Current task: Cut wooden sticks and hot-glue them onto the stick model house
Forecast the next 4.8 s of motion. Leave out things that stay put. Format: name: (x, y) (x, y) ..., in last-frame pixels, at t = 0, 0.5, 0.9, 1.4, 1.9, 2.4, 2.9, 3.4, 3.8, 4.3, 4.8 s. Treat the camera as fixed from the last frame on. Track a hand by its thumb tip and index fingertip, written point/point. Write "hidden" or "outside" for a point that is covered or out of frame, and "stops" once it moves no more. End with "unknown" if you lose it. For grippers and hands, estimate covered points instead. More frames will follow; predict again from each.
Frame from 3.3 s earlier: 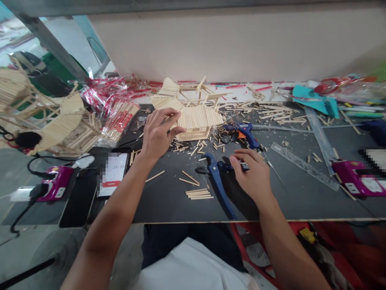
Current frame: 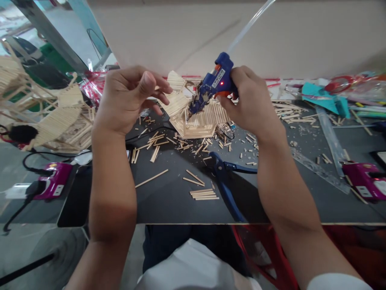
blue hot glue gun: (215, 82) (211, 85) (213, 84) (213, 82) (214, 81) (214, 79) (215, 76) (214, 74) (217, 72) (217, 73) (227, 65)
short wooden stick: (163, 85) (158, 75) (156, 70) (167, 82) (169, 95) (173, 104) (177, 106) (178, 110) (176, 109) (177, 109) (180, 111)
left hand: (155, 76)/(166, 89) (158, 82)/(164, 65) (172, 76)/(166, 61) (175, 83)/(174, 77) (178, 108)/(178, 86) (184, 118)/(183, 96) (185, 119)/(186, 98) (186, 122)/(185, 103) (184, 120)/(186, 100) stops
right hand: (218, 98)/(222, 90) (219, 99)/(220, 94) (215, 98)/(219, 94) (215, 99)/(219, 92) (218, 98)/(220, 92) (218, 95)/(217, 89) (220, 93)/(216, 86) (222, 90)/(218, 82) (219, 91)/(219, 79) (219, 91)/(221, 80) (224, 87)/(232, 80)

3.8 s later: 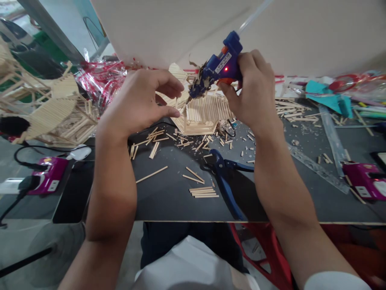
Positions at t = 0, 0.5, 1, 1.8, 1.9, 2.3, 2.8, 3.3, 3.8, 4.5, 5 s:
blue hot glue gun: (221, 64) (221, 65) (232, 57) (270, 47) (270, 48) (268, 50) (267, 51) (266, 52) (264, 53) (258, 57) (259, 57)
short wooden stick: (177, 102) (178, 103) (181, 105) (188, 109) (188, 110) (187, 110) (185, 110) stops
left hand: (185, 114)/(188, 93) (186, 115)/(186, 96) (187, 114)/(185, 96) (191, 119)/(191, 100) (191, 120)/(191, 102) (190, 121)/(192, 103) (185, 116)/(184, 107) (187, 118)/(183, 111) (188, 120)/(184, 112) (187, 120)/(184, 111) (177, 121)/(176, 108)
right hand: (222, 85)/(223, 72) (223, 85)/(225, 73) (228, 81)/(236, 74) (257, 74)/(268, 68) (257, 75)/(267, 69) (256, 76)/(268, 70) (256, 77)/(270, 72) (254, 78)/(267, 72) (253, 78)/(264, 74) (250, 79)/(258, 76) (251, 79)/(258, 75)

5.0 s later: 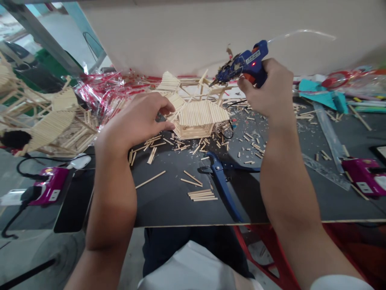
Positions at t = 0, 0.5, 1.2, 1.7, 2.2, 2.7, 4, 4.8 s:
blue hot glue gun: (247, 62) (247, 65) (259, 75) (253, 114) (248, 120) (250, 121) (256, 125) (256, 125)
left hand: (172, 126)/(171, 114) (168, 124)/(169, 113) (128, 111)/(132, 112) (146, 105)/(141, 100) (159, 185)/(158, 186) (160, 193)/(154, 200) (157, 190)/(159, 186) (165, 192)/(161, 193)
right hand: (241, 82)/(248, 78) (241, 85)/(248, 77) (251, 91)/(259, 88) (248, 123)/(254, 123) (245, 126)/(255, 123) (246, 124)/(258, 122) (267, 171)/(260, 166) (317, 156)/(317, 154)

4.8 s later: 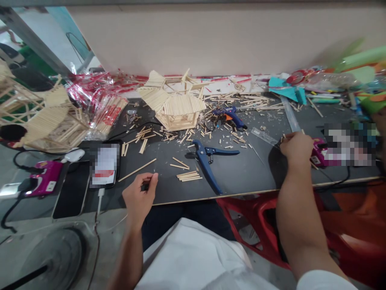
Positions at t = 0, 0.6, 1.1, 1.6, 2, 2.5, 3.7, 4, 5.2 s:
short wooden stick: (282, 139) (237, 145) (207, 151) (191, 146) (177, 146) (168, 126) (167, 109) (165, 111) (162, 113)
left hand: (156, 176)/(153, 177) (153, 176)/(157, 172) (155, 159)/(162, 156) (161, 152)/(162, 153) (176, 152)/(179, 136) (172, 131)/(171, 118) (165, 116)/(167, 110) (163, 115)/(167, 111) (159, 113)/(163, 111)
right hand: (283, 140)/(283, 139) (240, 148)/(238, 146) (211, 155)/(206, 155) (198, 146)/(191, 147) (185, 143)/(176, 149) (177, 125)/(171, 128) (175, 110)/(170, 109) (172, 113)/(168, 113) (165, 116)/(164, 119)

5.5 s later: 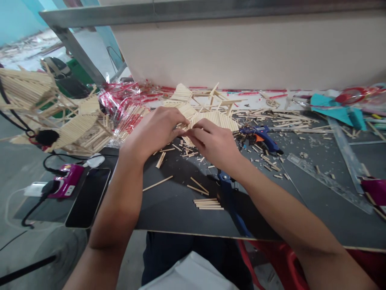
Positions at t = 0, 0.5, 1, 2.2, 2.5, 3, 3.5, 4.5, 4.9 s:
blue-handled cutter: (226, 180) (226, 180) (226, 180) (226, 180) (226, 180) (227, 181) (223, 174) (216, 172) (216, 172)
short wooden stick: (188, 129) (189, 130) (189, 130) (187, 128) (192, 144) (205, 159) stops
left hand: (185, 129)/(189, 128) (186, 129)/(187, 129) (188, 129)/(189, 128) (186, 131)/(188, 124) (191, 152)/(194, 150) (200, 162)/(204, 160) (203, 163)/(204, 161) (202, 165)/(204, 165) (203, 164)/(204, 166)
right hand: (191, 135)/(188, 137) (191, 134)/(192, 135) (193, 135)/(192, 134) (193, 134)/(191, 137) (196, 152)/(198, 154) (230, 202)/(240, 176) (227, 187)/(228, 196) (220, 185)/(219, 192) (221, 186)/(220, 194)

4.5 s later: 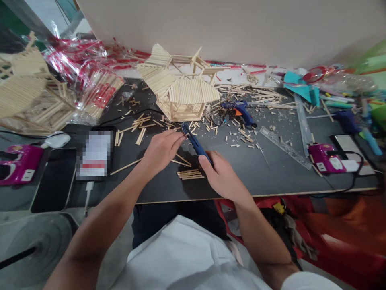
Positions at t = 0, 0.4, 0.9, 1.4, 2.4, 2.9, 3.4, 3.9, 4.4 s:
blue-handled cutter: (197, 146) (197, 145) (196, 145) (196, 146) (201, 146) (211, 155) stops
short wooden stick: (186, 135) (186, 136) (186, 135) (185, 135) (185, 132) (177, 126) (169, 96) stops
left hand: (183, 138)/(186, 139) (184, 138)/(185, 141) (184, 137)/(185, 139) (184, 138)/(184, 140) (180, 133)/(184, 130) (178, 132)/(180, 121) (173, 97)/(169, 91) (171, 99)/(172, 92) (172, 104)/(174, 92)
right hand: (199, 155)/(199, 163) (201, 156)/(200, 165) (199, 155)/(203, 166) (198, 156)/(203, 164) (203, 158)/(207, 162) (212, 162)/(227, 150) (212, 162)/(225, 146) stops

